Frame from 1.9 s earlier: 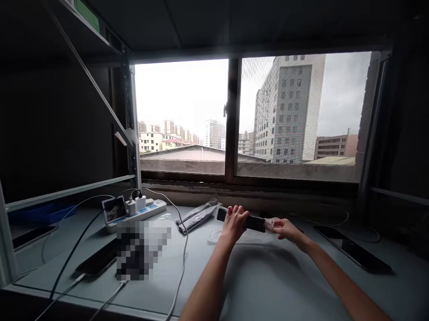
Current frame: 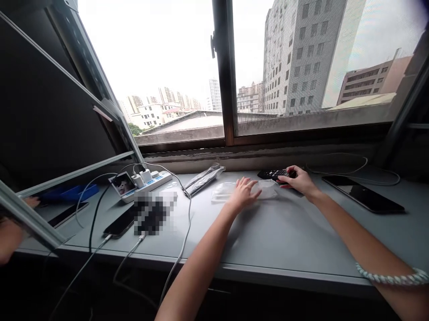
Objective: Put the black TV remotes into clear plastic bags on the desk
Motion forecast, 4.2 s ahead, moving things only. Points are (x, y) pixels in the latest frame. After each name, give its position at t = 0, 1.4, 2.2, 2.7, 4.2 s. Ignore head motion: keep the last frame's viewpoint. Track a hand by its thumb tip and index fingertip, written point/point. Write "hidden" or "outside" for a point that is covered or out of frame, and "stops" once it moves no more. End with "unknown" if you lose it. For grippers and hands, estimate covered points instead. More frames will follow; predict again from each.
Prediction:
black TV remote: (279, 175) (284, 178) (282, 177) (291, 181) (291, 181)
clear plastic bag: (249, 189) (246, 192) (240, 194) (239, 195) (242, 190)
left hand: (260, 191)/(258, 182) (267, 193)/(261, 190) (263, 192)/(258, 190) (259, 187)/(258, 190) (243, 180)/(241, 180)
right hand: (279, 175)/(285, 172) (281, 183)/(285, 174) (276, 178)/(277, 172) (265, 182)/(262, 183) (267, 187)/(262, 184)

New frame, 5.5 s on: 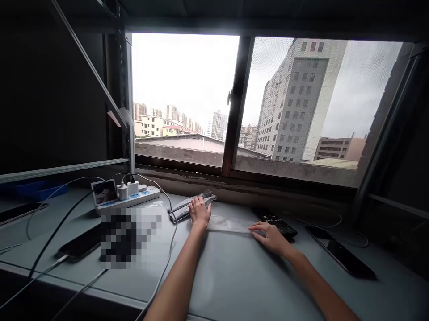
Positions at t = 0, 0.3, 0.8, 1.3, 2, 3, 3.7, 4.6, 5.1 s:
black TV remote: (190, 211) (190, 211) (194, 201) (232, 209) (234, 213) (238, 211) (240, 207) (283, 215) (281, 214)
clear plastic bag: (193, 210) (195, 210) (199, 199) (240, 210) (240, 213) (243, 212) (243, 208) (240, 210) (238, 218)
left hand: (210, 204)/(204, 202) (203, 210)/(201, 207) (204, 200)/(203, 193) (242, 217)/(244, 203) (243, 221)/(245, 207) (245, 219)/(250, 207) (238, 212)/(250, 204) (227, 210)/(239, 206) (225, 216)/(239, 209)
right hand: (253, 233)/(248, 231) (252, 234)/(248, 231) (253, 234)/(249, 230) (270, 210)/(270, 207) (271, 210)/(263, 212) (266, 213)/(259, 217) (263, 216)/(260, 218) (301, 212)/(298, 215) (301, 216)/(297, 209)

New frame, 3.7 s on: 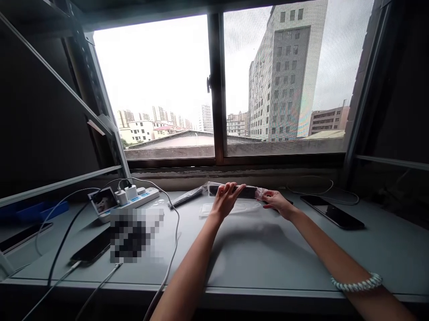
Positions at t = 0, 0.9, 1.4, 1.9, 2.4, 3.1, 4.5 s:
black TV remote: (233, 191) (277, 191) (275, 191) (266, 194) (261, 199) (266, 202) (270, 203)
clear plastic bag: (237, 191) (235, 193) (236, 201) (233, 200) (232, 207) (228, 208) (227, 211)
left hand: (234, 196)/(243, 186) (223, 196)/(234, 191) (223, 202)/(235, 193) (231, 197)/(237, 192) (232, 203)/(237, 205) (251, 213)/(248, 206) (240, 208)/(223, 201)
right hand: (256, 195)/(255, 197) (293, 185)/(291, 189) (293, 188)/(289, 183) (267, 195)/(270, 187) (262, 208)/(268, 211) (260, 203)/(260, 198) (253, 209)/(251, 210)

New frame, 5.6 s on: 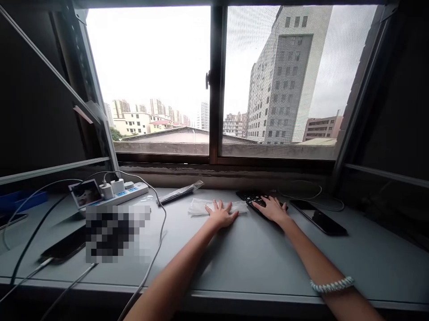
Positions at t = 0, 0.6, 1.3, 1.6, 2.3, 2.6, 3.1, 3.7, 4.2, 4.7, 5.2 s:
black TV remote: (178, 193) (178, 193) (178, 193) (178, 193) (179, 197) (180, 197) (184, 194) (224, 198) stops
clear plastic bag: (181, 192) (181, 192) (181, 192) (181, 192) (183, 194) (183, 195) (188, 190) (234, 195) (231, 196) stops
left hand: (240, 211)/(230, 203) (228, 201)/(221, 198) (235, 207)/(226, 200) (223, 201)/(212, 198) (183, 196)/(172, 194) (182, 200)/(177, 196) (185, 196)/(181, 194) (235, 204)/(222, 195) (235, 205)/(220, 196) (233, 201)/(223, 194) (231, 205)/(223, 196)
right hand: (254, 202)/(262, 197) (253, 204)/(264, 198) (248, 198)/(253, 187) (238, 212)/(237, 212) (243, 203)/(240, 205) (245, 202)/(243, 206) (246, 202)/(244, 205) (262, 186)/(260, 187) (258, 188)/(252, 192) unknown

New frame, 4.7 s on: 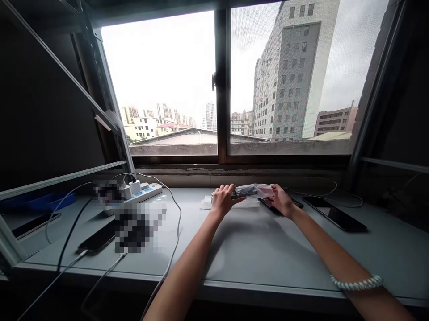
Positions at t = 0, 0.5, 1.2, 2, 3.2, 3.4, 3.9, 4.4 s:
black TV remote: (235, 192) (235, 194) (232, 196) (235, 195) (278, 181) (272, 184) (269, 186) (258, 194)
clear plastic bag: (243, 192) (242, 194) (240, 195) (240, 195) (233, 198) (232, 199) (226, 202) (203, 201)
stack of clear plastic bags: (228, 205) (228, 205) (228, 205) (228, 205) (228, 205) (228, 205) (225, 206) (200, 205)
left hand: (245, 198)/(234, 191) (243, 202)/(234, 193) (238, 202)/(240, 192) (249, 206)/(246, 190) (233, 193)/(231, 195) (234, 197)/(236, 193) (242, 207)/(238, 201) (215, 197)/(212, 197)

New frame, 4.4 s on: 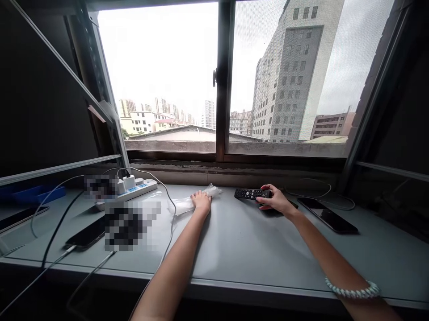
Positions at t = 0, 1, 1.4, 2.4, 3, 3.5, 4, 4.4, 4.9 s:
black TV remote: (254, 193) (245, 201) (245, 201) (255, 201) (251, 197) (253, 196) (256, 186) (252, 182) (266, 183)
clear plastic bag: (198, 199) (191, 200) (187, 198) (217, 198) (208, 191) (206, 185) (208, 194) stops
stack of clear plastic bags: (194, 203) (185, 205) (182, 204) (177, 203) stops
left hand: (211, 196)/(207, 196) (203, 196)/(196, 194) (200, 191)/(194, 187) (234, 197)/(235, 195) (223, 186)/(226, 183) (219, 184)/(227, 181) (227, 196)/(229, 196) (225, 196)/(229, 193) (232, 198)/(233, 193)
right hand: (257, 198)/(261, 190) (248, 212)/(241, 201) (247, 209)/(250, 194) (252, 204)/(252, 197) (252, 201)/(252, 195) (255, 196)/(254, 190) (268, 192)/(256, 183) (265, 188)/(258, 180) (285, 183)/(282, 180)

